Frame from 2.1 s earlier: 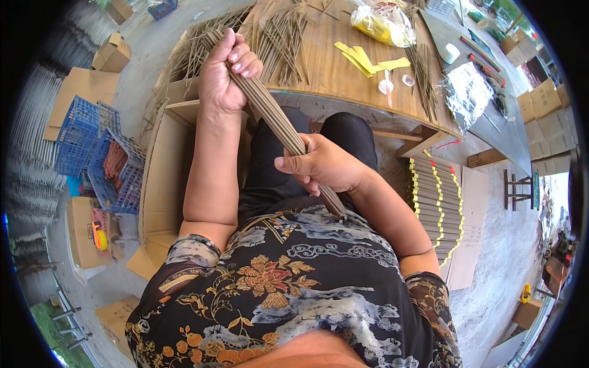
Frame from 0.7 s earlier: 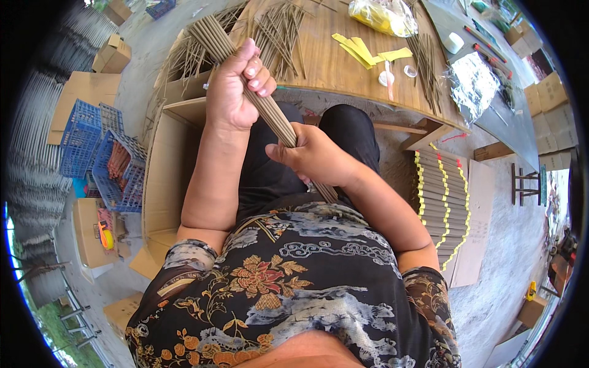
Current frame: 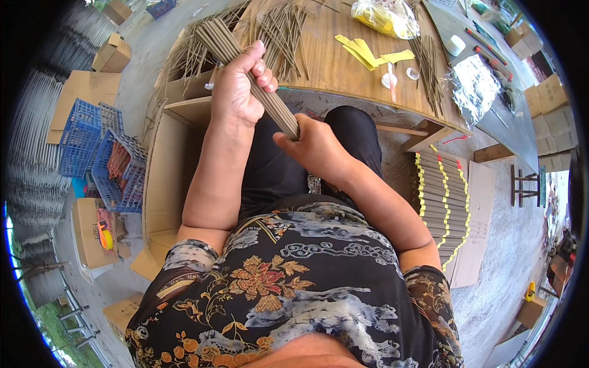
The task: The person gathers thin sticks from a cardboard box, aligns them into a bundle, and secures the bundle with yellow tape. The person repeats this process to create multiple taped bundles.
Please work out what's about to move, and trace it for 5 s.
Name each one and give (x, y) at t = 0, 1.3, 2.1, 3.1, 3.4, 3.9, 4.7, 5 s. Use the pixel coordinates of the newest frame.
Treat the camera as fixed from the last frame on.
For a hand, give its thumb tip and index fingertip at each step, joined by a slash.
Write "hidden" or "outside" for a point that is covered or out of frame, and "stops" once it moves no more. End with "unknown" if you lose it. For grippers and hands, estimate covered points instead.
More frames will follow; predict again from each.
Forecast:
bundle of thin brown sticks: (271, 104) (272, 109) (270, 107) (257, 103) (257, 104) (232, 105) (224, 89) (243, 82)
single thin brown stick: hidden hidden hidden hidden hidden (319, 155) (303, 55) (312, 55)
left hand: (257, 43)/(262, 49) (253, 45)/(253, 56) (264, 58)/(265, 79) (244, 55)/(249, 73) (244, 58)/(251, 73) (185, 61)/(193, 79) (203, 54)/(205, 71) (231, 43)/(234, 61)
right hand: (275, 139)/(293, 140) (269, 154)/(286, 154) (276, 139)/(287, 137) (284, 128)/(294, 124) (282, 128)/(297, 127) (318, 154)/(326, 151) (301, 45)/(310, 47) (245, 120)/(256, 135)

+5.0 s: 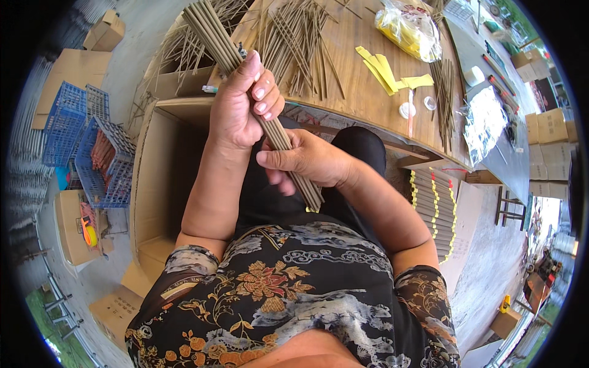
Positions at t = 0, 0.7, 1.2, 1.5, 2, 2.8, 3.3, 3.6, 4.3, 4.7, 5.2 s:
bundle of thin brown sticks: (260, 109) (276, 140) (263, 137) (263, 136) (257, 136) (228, 112) (225, 108) (223, 118) (175, 126) (195, 124) (233, 121)
single thin brown stick: hidden hidden hidden hidden (289, 174) (355, 108) (331, 69) stops
left hand: (250, 54)/(253, 81) (268, 74)/(279, 106) (259, 78)/(265, 113) (261, 80)/(265, 112) (236, 69)/(243, 92) (185, 60)/(192, 85) (179, 58)/(188, 85) (170, 63)/(181, 91) (124, 103)/(135, 120) (146, 82)/(159, 107) (215, 76)/(229, 97)
right hand: (261, 159)/(268, 170) (279, 187)/(295, 186) (292, 178)/(311, 166) (296, 176)/(309, 167) (298, 184)/(308, 176) (345, 100)/(352, 104) (299, 132)/(304, 132) (306, 159)/(312, 156) (287, 75)/(300, 89) (210, 162)/(232, 147) (251, 171)/(274, 169)

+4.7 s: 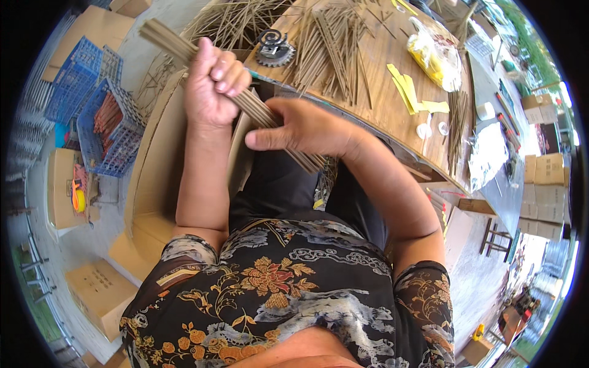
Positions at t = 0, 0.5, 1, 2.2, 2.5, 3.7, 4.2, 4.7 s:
bundle of thin brown sticks: (241, 96) (284, 102) (279, 104) (281, 95) (281, 97) (298, 110) (298, 111) (305, 119)
left hand: (200, 40)/(207, 69) (282, 54)/(289, 78) (259, 46)/(263, 74) (263, 44)/(270, 66) (261, 46)/(268, 69) (292, 50)/(291, 79) (276, 32)/(274, 60) (287, 29)/(280, 66)
right hand: (251, 137)/(267, 129) (286, 155)/(305, 158) (354, 86)/(361, 93) (360, 72)/(366, 77) (346, 122)/(348, 113) (304, 163)/(313, 136) (301, 169)/(314, 172) (299, 164)/(312, 168)

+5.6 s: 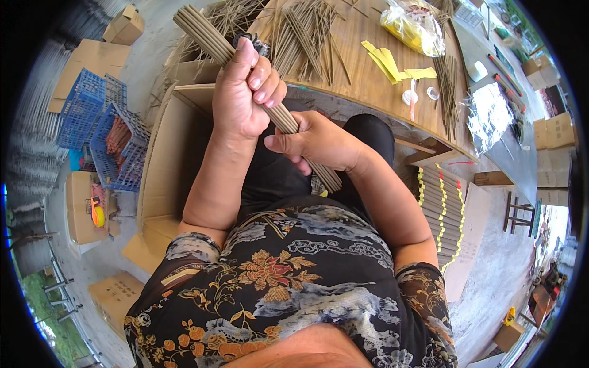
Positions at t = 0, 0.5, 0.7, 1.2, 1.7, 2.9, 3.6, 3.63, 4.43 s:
bundle of thin brown sticks: (268, 103) (260, 109) (263, 104) (256, 107) (295, 77) (385, 28) (379, 28) (380, 24) (384, 18)
left hand: (241, 42)/(249, 68) (213, 44)/(226, 72) (221, 37)/(232, 57) (210, 47)/(229, 58) (287, 13)/(301, 39) outside (416, 9)/(401, 12) (419, 8)/(404, 12) outside
right hand: (268, 141)/(287, 148) (271, 151)/(286, 149) (280, 134)/(297, 133) (275, 143)/(292, 139) (300, 115)/(314, 112) (361, 65)/(364, 76) (355, 54)/(359, 58) (356, 53)/(360, 56) (358, 48)/(365, 59)

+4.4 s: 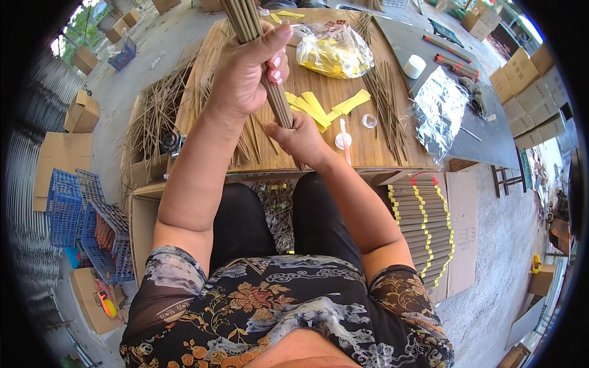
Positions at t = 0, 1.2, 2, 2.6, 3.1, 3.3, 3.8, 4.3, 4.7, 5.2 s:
bundle of thin brown sticks: (271, 87) (260, 193) (260, 195) (272, 198) (266, 213) (268, 206) (271, 209) (259, 239) (259, 233) (255, 233)
left hand: (290, 38)/(280, 52) (277, 233)/(271, 229) (279, 215)/(273, 196) (280, 221)/(273, 197) (282, 231)/(278, 218) (279, 215)/(271, 203) (279, 220)/(273, 209) (249, 247)/(263, 248) (251, 249)/(256, 246) (244, 245)/(257, 254)
right hand: (265, 125)/(276, 132) (224, 212)/(209, 162) (237, 171)/(254, 189) (264, 163)/(277, 191) (254, 165)/(270, 195) (265, 164)/(276, 193) (267, 169)/(279, 197) (251, 190)/(263, 216) (251, 190)/(263, 214) (248, 186)/(260, 208)

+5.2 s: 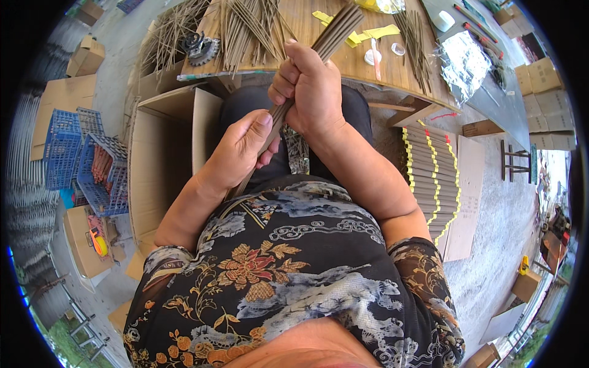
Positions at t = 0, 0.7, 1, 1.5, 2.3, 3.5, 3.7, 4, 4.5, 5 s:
bundle of thin brown sticks: (287, 99) (247, 66) (221, 50) (219, 47) (242, 58) (262, 91) (262, 91) (264, 92) (268, 89) (263, 80)
yellow tape strip: hidden hidden hidden (345, 28) (290, 61) (265, 115) (265, 115) (270, 118) (278, 123) (265, 98)
left hand: (270, 116)/(280, 134) (239, 82)/(255, 97) (211, 57)/(234, 66) (205, 49)/(231, 51) (228, 64)/(247, 79) (244, 101)/(269, 115) (239, 101)/(270, 116) (248, 102)/(268, 122) (252, 101)/(270, 122) (247, 96)/(266, 98)
right hand: (291, 43)/(300, 66) (306, 18)/(282, 24) (292, 53)/(292, 57) (341, 33)/(348, 33) (295, 47)/(290, 49) (258, 112)/(269, 120) (259, 112)/(271, 120) (261, 114)/(273, 122) (266, 112)/(276, 119) (269, 106)/(284, 95)

